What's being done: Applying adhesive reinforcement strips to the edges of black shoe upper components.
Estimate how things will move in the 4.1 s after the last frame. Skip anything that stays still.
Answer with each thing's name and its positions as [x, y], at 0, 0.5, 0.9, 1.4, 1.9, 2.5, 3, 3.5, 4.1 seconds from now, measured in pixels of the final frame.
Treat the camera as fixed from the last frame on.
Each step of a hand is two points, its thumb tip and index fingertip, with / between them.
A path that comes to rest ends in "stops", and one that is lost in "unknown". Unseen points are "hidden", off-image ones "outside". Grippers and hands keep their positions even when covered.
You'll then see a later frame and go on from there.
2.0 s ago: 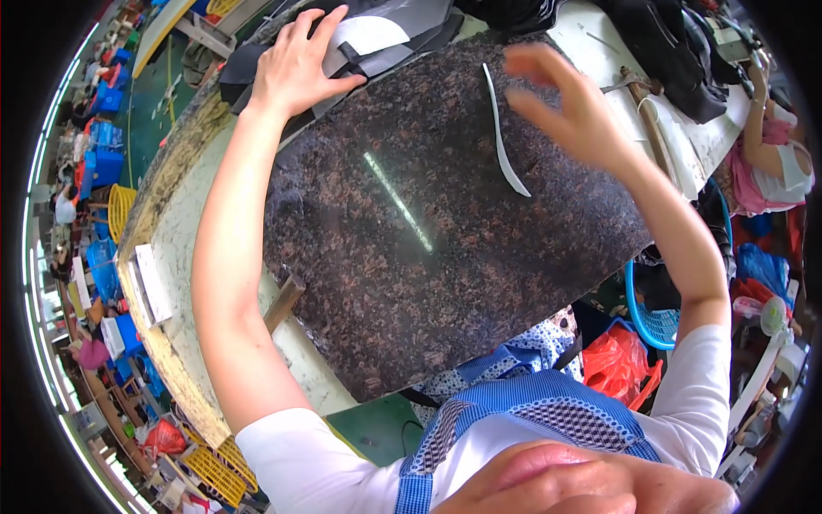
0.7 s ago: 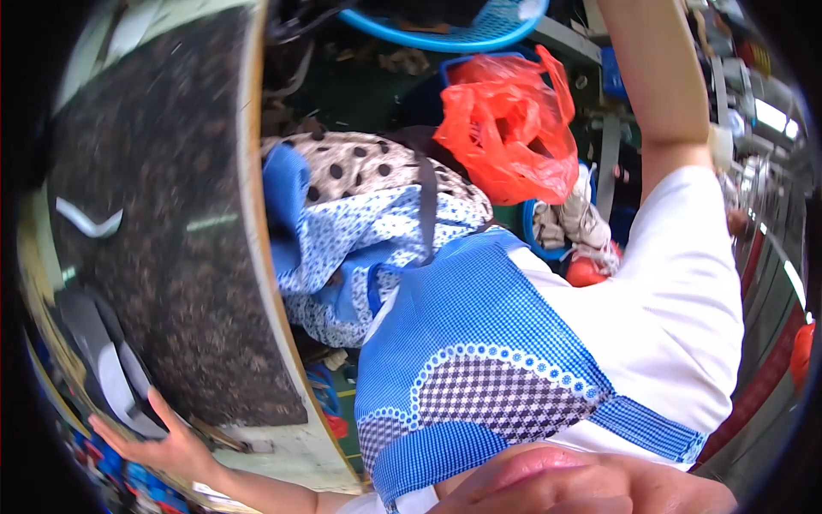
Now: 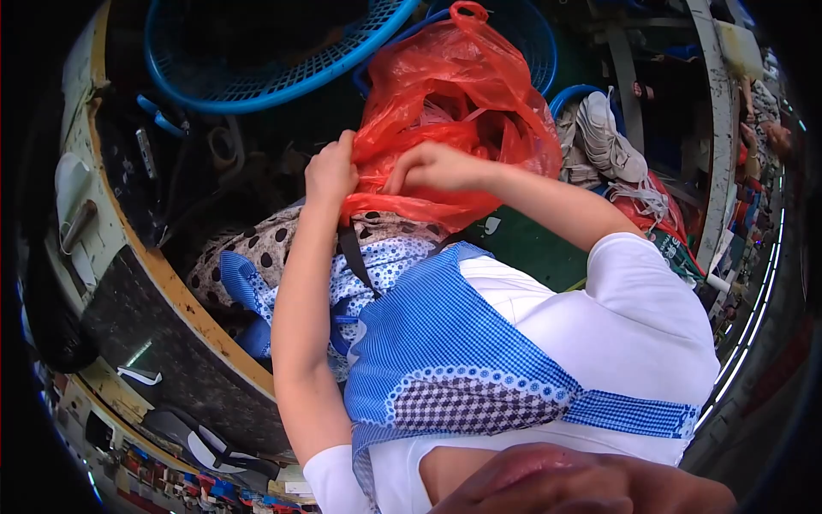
red plastic bag: [456, 126] [464, 146] [463, 144] [452, 164] stops
bundle of pale blue strips: hidden [456, 98] [535, 54] [159, 166] [56, 170] [46, 292] stops
pale adhesive strip: hidden hidden hidden hidden [139, 416] [159, 336] [197, 406] [200, 457] [140, 327]
left hand: [355, 163]/[356, 133] [421, 190]/[426, 146] [433, 170]/[419, 136] [140, 287]/[111, 285] [165, 445]/[162, 434] [161, 384]/[156, 376] [179, 441]/[167, 438] [244, 428]/[241, 435] [209, 513]/outside
right hand: [409, 174]/[397, 176] [454, 121]/[454, 99] [575, 56]/[542, 36] [93, 166]/[88, 172] unknown

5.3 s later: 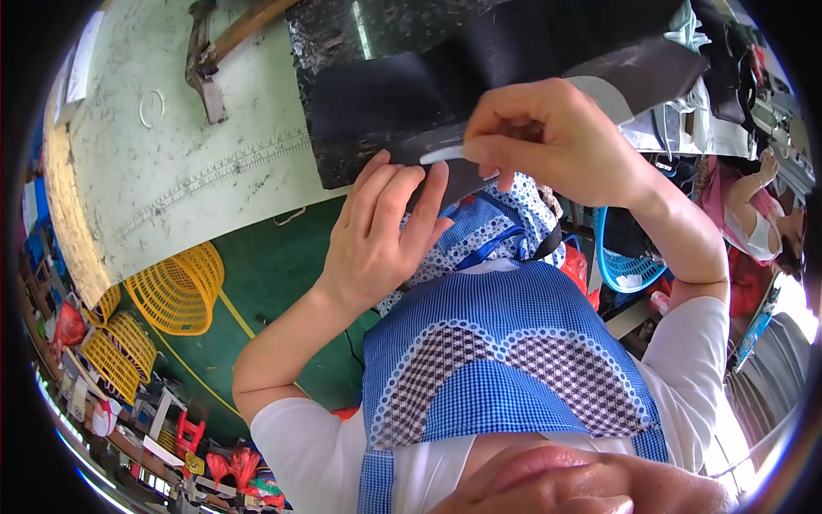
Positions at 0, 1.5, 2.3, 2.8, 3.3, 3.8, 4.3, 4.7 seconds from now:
pale adhesive strip: [446, 154] [482, 98] [554, 70] [393, 116] hidden hidden hidden hidden
black shoe upper with grey patch: [482, 84] [474, 83] [523, 75] [481, 98] [472, 103] [470, 117] [423, 142] [447, 133]
left hand: [441, 213]/[437, 170] [508, 154]/[523, 108] [556, 82]/[539, 8] [534, 142]/[527, 135] [511, 118]/[510, 124] [387, 130]/[408, 104] [318, 164]/[380, 120] [374, 211]/[405, 139]
right hand: [479, 146]/[481, 147] [574, 82]/[578, 79] [574, 108]/[579, 62] [592, 58]/[586, 62] [579, 132]/[570, 101] [540, 148]/[535, 111] [505, 164]/[451, 124] [549, 159]/[541, 139]

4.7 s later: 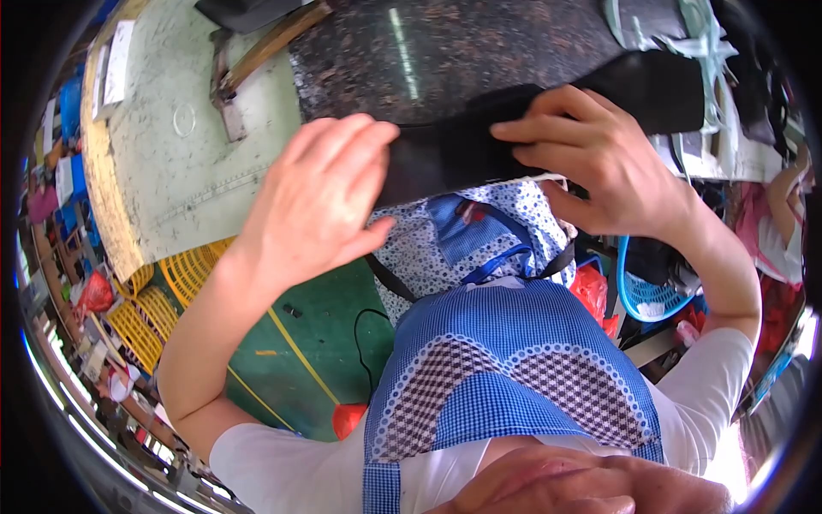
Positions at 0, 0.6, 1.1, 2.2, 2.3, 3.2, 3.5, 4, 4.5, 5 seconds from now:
pale adhesive strip: hidden [676, 100] [678, 129] [703, 157] [703, 161] [703, 189] [625, 241] [702, 192] [720, 205] [759, 195]
black shoe upper with grey patch: [450, 152] [451, 201] [515, 207] stops
black shoe upper with grey patch: hidden outside [572, 35] [596, 113] [596, 113] [596, 113] [596, 113] [552, 23] [540, 118] [520, 127]
left hand: [378, 222]/[405, 158] outside [511, 54]/[529, 44] [705, 131]/[701, 125] [705, 135]/[701, 129] [660, 239]/[648, 207] [603, 238]/[584, 227] [497, 51]/[516, 31] [512, 186]/[530, 173] [396, 184]/[407, 162]
right hand: [551, 180]/[542, 160] [482, 236]/[482, 217] [683, 72]/[696, 69] [713, 136]/[715, 121] [711, 138]/[714, 126] [647, 212]/[687, 182] [605, 265]/[618, 201] [691, 216]/[672, 212] [717, 208]/[700, 195] [763, 184]/[724, 173]

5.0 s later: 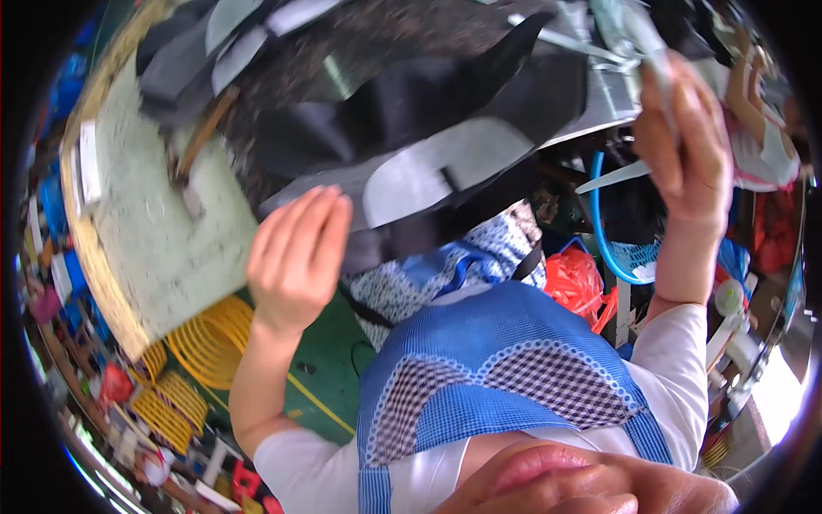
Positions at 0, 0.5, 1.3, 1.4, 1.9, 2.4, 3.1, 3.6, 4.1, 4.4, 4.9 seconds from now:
pale adhesive strip: [661, 96] [372, 185] [418, 157] [424, 150] [410, 143] [399, 157] [452, 122] [330, 206] hidden hidden hidden
black shoe upper with grey patch: [417, 144] [381, 164] [403, 144] [404, 139] [407, 126] [411, 128] [439, 115] [418, 158] [412, 154] [404, 173] [358, 200]
black shoe upper with grey patch: [225, 26] [225, 26] [225, 26] [225, 26] [225, 26] [225, 26] [225, 26] [225, 26] [225, 26] [225, 26] [248, 8]
left hand: [334, 227]/[336, 205] [387, 251]/[380, 220] [443, 227]/[447, 176] [438, 212]/[450, 161] [439, 193]/[441, 152] [452, 173]/[457, 136] [407, 128]/[381, 98] [470, 187]/[460, 179] [369, 165]/[371, 144] [341, 193]/[356, 168] [311, 221]/[334, 185]
right hand: [663, 83]/[621, 97] [392, 182]/[406, 185] [483, 119]/[500, 103] [495, 111]/[505, 97] [517, 126]/[524, 120] [507, 99]/[519, 92] [518, 115]/[502, 79] [518, 89]/[506, 62] [488, 130]/[474, 116] [467, 198]/[449, 158] [437, 199]/[384, 180]

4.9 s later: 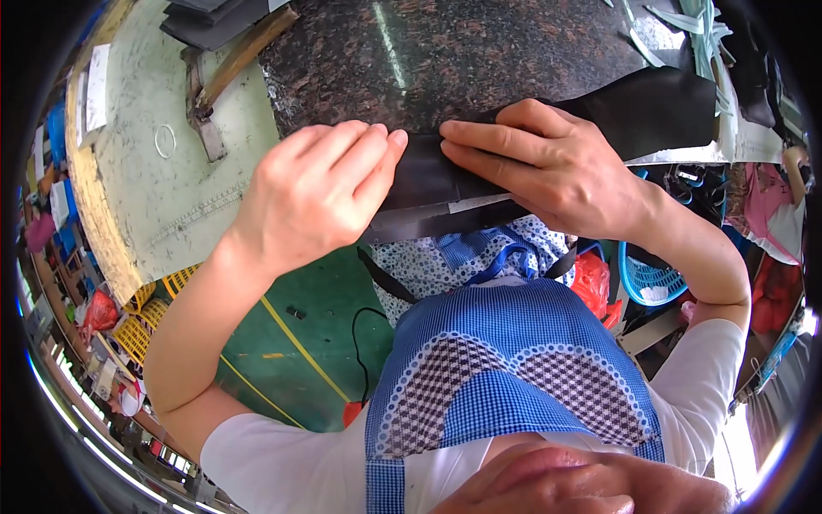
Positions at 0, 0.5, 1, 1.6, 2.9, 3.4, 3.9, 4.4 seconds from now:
pale adhesive strip: hidden hidden hidden outside [442, 143] [490, 94] [453, 118] [420, 103]
black shoe upper with grey patch: [430, 167] [452, 168] [462, 205] [574, 195] stops
black shoe upper with grey patch: outside outside outside [440, 80] [497, 87] [474, 83] [440, 104] [409, 97]
left hand: [359, 175]/[399, 140] [371, 217]/[372, 156] outside [492, 109]/[509, 100] [424, 210]/[442, 176] [469, 213]/[470, 130] [492, 150]/[494, 110] [502, 133]/[501, 93]
right hand: [511, 184]/[461, 149] [559, 193]/[552, 177] [501, 241]/[499, 217] unknown

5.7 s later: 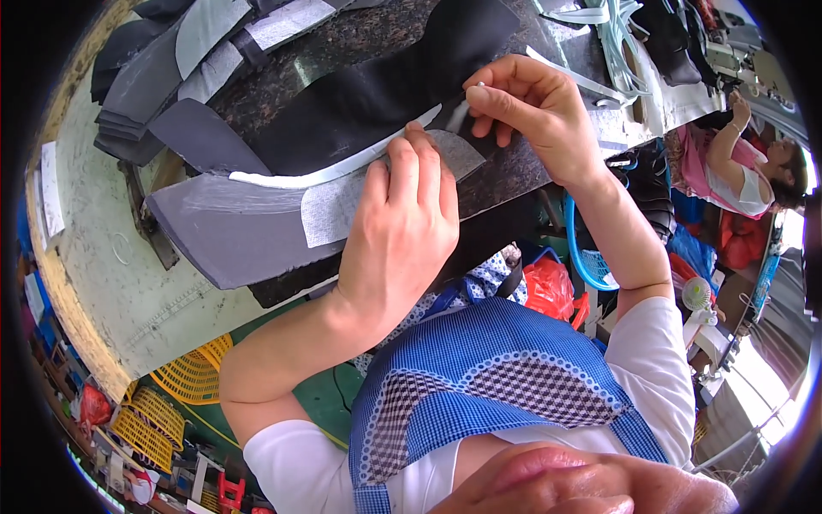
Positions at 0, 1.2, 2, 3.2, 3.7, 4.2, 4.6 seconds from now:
black shoe upper with grey patch: [349, 152] [352, 147] [414, 141] [382, 148] [360, 198] [317, 223] [308, 244]
left hand: [415, 187]/[417, 147] [442, 174]/[446, 130] [396, 173]/[382, 177] [361, 160]/[333, 123] [284, 218]/[296, 183] [252, 232]/[260, 204] [230, 277]/[257, 226]
right hand: [473, 100]/[466, 91] [467, 95]/[472, 82] [491, 86]/[467, 85] [438, 99]/[424, 99] [446, 205]/[411, 164] [374, 213]/[326, 190] [387, 232]/[319, 220]

